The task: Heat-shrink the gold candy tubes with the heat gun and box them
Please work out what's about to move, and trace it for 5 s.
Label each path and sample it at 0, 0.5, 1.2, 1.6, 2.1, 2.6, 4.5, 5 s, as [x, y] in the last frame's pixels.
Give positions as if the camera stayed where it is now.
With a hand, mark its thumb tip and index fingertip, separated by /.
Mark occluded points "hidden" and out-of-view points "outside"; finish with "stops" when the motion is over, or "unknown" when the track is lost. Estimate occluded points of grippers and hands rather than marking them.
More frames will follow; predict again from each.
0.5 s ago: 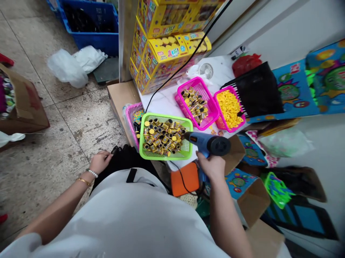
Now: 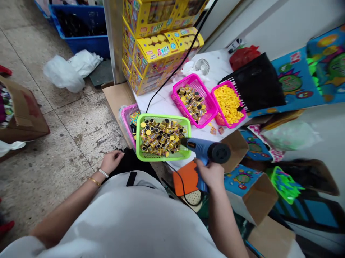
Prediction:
blue heat gun: [206, 152] [193, 158] [194, 159] [201, 162] [180, 149] [169, 159] [188, 180] [199, 147]
left hand: [123, 153]/[123, 155] [138, 149]/[134, 154] [158, 138]/[156, 136] [158, 156]/[162, 149] [154, 152]/[152, 140] [127, 154]/[128, 147] unknown
right hand: [195, 157]/[198, 167] [184, 164]/[188, 174] [187, 166]/[189, 168] [188, 167]/[188, 170] [176, 157]/[179, 164] [165, 166]/[167, 169] [179, 186]/[182, 177] [188, 154]/[189, 158]

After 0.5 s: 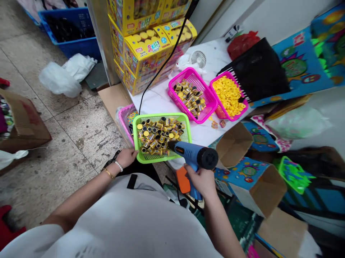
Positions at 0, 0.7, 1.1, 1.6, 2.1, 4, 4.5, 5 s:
blue heat gun: [194, 157] [194, 158] [202, 160] [180, 149] [169, 159] [189, 181] [198, 145] [201, 147]
left hand: [137, 151]/[134, 157] [157, 139]/[155, 136] [158, 156]/[162, 149] [153, 153]/[151, 141] [127, 157]/[128, 149] unknown
right hand: [185, 164]/[189, 174] [188, 166]/[190, 168] [189, 167]/[189, 169] [175, 157]/[179, 165] [165, 168]/[167, 170] [180, 187]/[183, 178] [187, 153]/[189, 157] [190, 153]/[189, 160]

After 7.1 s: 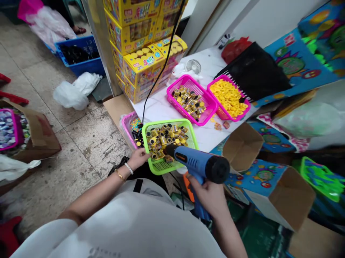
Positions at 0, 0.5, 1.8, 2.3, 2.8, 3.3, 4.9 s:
blue heat gun: [201, 166] [182, 147] [169, 162] [203, 161] [214, 161] [217, 158] [226, 144]
green basket of gold candy tubes: [170, 145] [167, 146] [167, 145] [166, 143] [166, 143] [164, 143] [159, 143]
left hand: [150, 155]/[146, 157] [146, 158]/[144, 158] [141, 155]/[139, 155] [167, 145]/[169, 135] [142, 140]/[136, 136] [140, 141]/[139, 138] [135, 144]/[135, 143]
right hand: [188, 173]/[189, 172] [175, 159]/[175, 154] [169, 172]/[169, 171] [192, 169]/[196, 178] [201, 166]/[203, 170] [206, 165]/[207, 172] [212, 150]/[211, 156]

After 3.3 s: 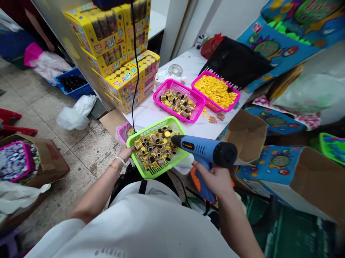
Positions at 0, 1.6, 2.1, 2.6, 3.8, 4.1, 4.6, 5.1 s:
blue heat gun: [205, 152] [210, 137] [245, 162] [243, 147] [216, 122] [209, 114] [205, 120] [221, 131]
green basket of gold candy tubes: [158, 147] [154, 147] [161, 142] [174, 130] [173, 132] [172, 132] [172, 130] [169, 134]
left hand: [135, 148]/[134, 146] [132, 152]/[133, 152] [140, 154]/[140, 149] [154, 148]/[155, 143] [157, 151]/[156, 146] [158, 150]/[156, 146] [159, 149]/[157, 146] [156, 157]/[155, 154]
right hand: [195, 161]/[199, 168] [198, 145]/[200, 151] [226, 165]/[223, 168] [224, 157]/[223, 161] [209, 133]/[213, 140] [200, 126]/[201, 126] [195, 128]/[200, 135] [210, 142]/[214, 146]

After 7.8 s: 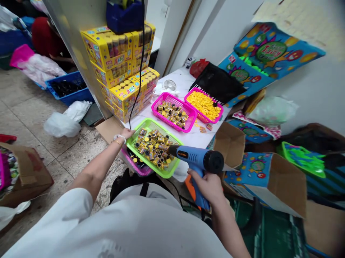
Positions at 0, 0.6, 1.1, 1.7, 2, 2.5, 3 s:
blue heat gun: [198, 161] [194, 158] [188, 153] [183, 149] [193, 166] [195, 166] [174, 148]
green basket of gold candy tubes: [155, 148] [160, 147] [166, 154] [160, 155] [157, 154] [159, 146] [157, 144]
left hand: [136, 131]/[132, 134] [140, 134]/[137, 138] [137, 143]/[133, 149] [138, 151]/[134, 153] [136, 156]/[134, 156] [142, 151]/[141, 151] [142, 150]/[138, 152]

